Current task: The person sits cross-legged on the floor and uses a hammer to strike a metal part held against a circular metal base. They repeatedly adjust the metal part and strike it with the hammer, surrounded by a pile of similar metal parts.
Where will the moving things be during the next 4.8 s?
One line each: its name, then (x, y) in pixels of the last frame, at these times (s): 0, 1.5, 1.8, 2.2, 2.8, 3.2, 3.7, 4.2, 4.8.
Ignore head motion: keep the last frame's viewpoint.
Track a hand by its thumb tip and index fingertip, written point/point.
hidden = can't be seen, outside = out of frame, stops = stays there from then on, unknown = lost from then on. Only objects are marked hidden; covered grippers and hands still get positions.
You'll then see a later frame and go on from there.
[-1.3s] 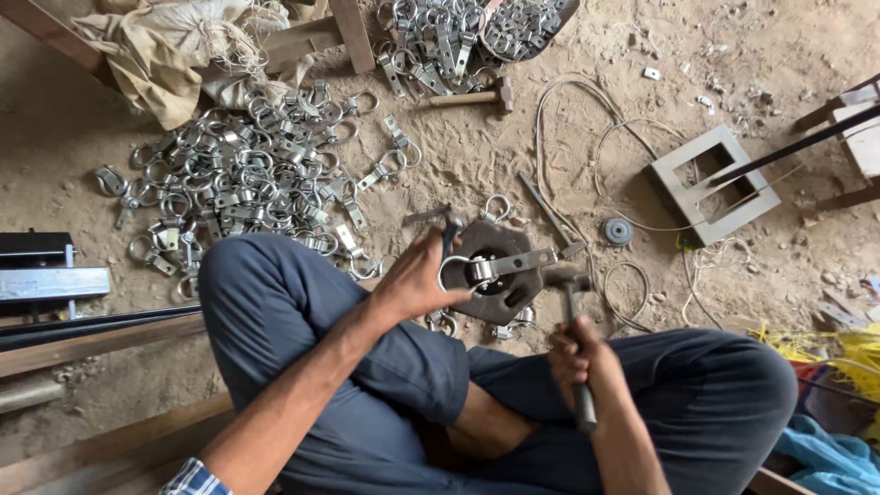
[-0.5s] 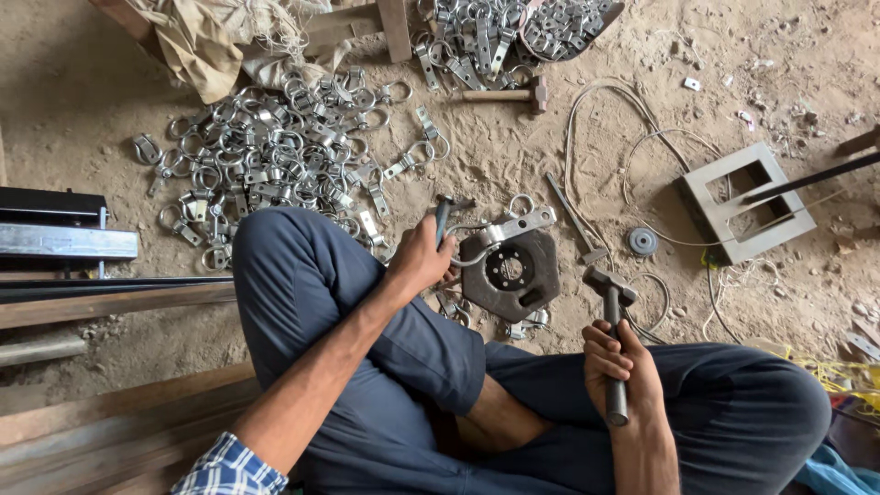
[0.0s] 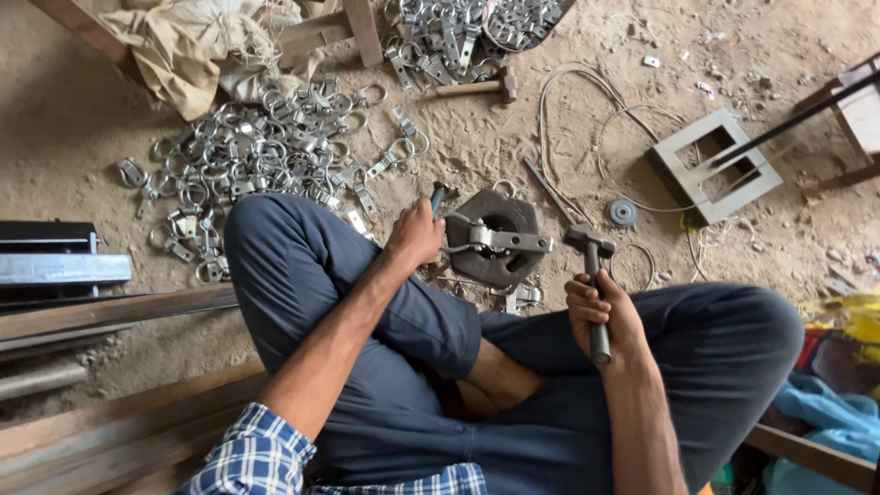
steel hammer with dark handle: (593, 275) (583, 194) (578, 205) (576, 206) (577, 203) (580, 205) (579, 213) (602, 203) (604, 198)
metal strap clamp with ring: (490, 238) (482, 196) (475, 209) (475, 215) (483, 208) (486, 208) (486, 209) (504, 212) (498, 219)
steel punch with blue paint: (436, 201) (470, 192) (479, 211) (486, 216) (494, 221) (501, 220) (507, 220) (525, 228) (532, 227)
left hand: (442, 220)/(426, 212) (487, 193)/(489, 182) (494, 215)/(496, 192) (502, 221)/(502, 197) (506, 228)/(511, 203) (513, 226)/(517, 201) (510, 227)/(521, 202) (530, 234)/(541, 215) (535, 247)/(539, 217)
right hand: (600, 267)/(592, 280) (533, 213)/(562, 219) (532, 229)/(556, 229) (533, 231)/(555, 231) (536, 221)/(557, 225) (538, 225)/(560, 228) (540, 227)/(560, 232) (546, 213)/(573, 214) (552, 204)/(578, 214)

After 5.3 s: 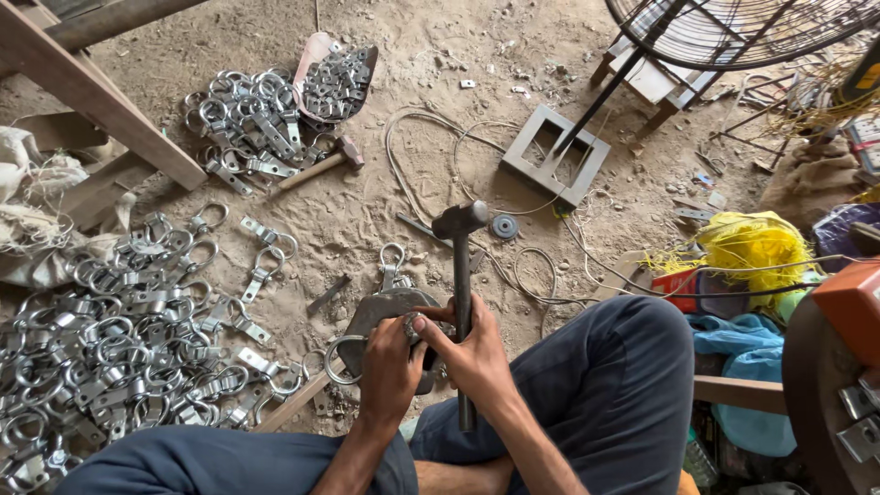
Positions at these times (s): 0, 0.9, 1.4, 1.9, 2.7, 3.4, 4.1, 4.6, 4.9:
steel hammer with dark handle: (462, 289) (459, 288) (505, 284) (495, 275) (498, 275) (505, 315) (640, 489) (560, 380) (607, 391)
metal strap clamp with ring: (371, 351) (360, 354) (371, 321) (368, 315) (374, 312) (367, 338) (359, 357) (359, 360) (378, 349)
steel punch with blue paint: (414, 327) (410, 329) (385, 341) (394, 338) (405, 332) (423, 325) (422, 329) (404, 331) (379, 342)
left hand: (426, 342)/(421, 319) (417, 340)/(408, 319) (396, 338)/(393, 309) (402, 337)/(395, 305) (410, 326)/(403, 300) (418, 333)/(415, 308) (425, 345)/(416, 318) (415, 343)/(407, 336) (408, 347)/(403, 330)
right hand: (417, 321)/(445, 312) (422, 324)/(450, 315) (496, 297)/(488, 317) (492, 292)/(489, 308) (491, 292)/(491, 306) (512, 327)/(499, 352) (494, 402)/(501, 415) (569, 415)/(549, 429) (614, 413)/(593, 434)

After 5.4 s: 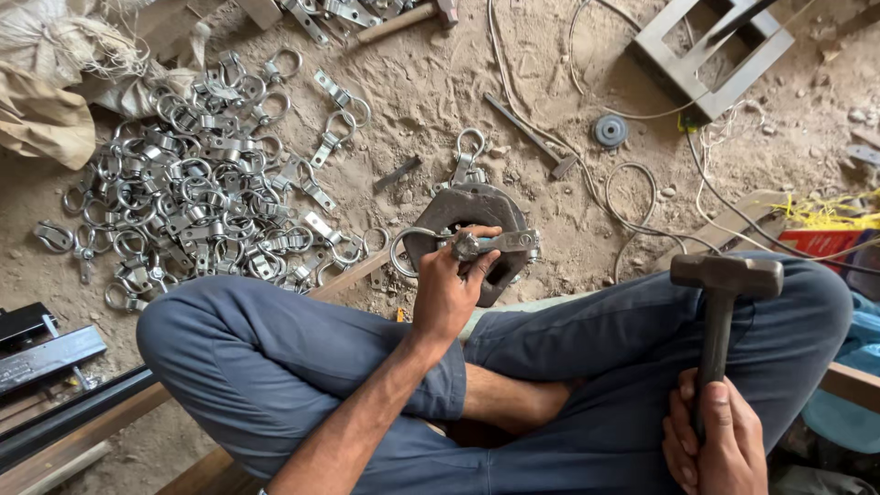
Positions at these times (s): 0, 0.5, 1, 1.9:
metal strap clamp with ring: (461, 246) (465, 244) (460, 248) (477, 239)
steel punch with blue paint: (472, 246) (480, 246) (497, 245) (464, 240)

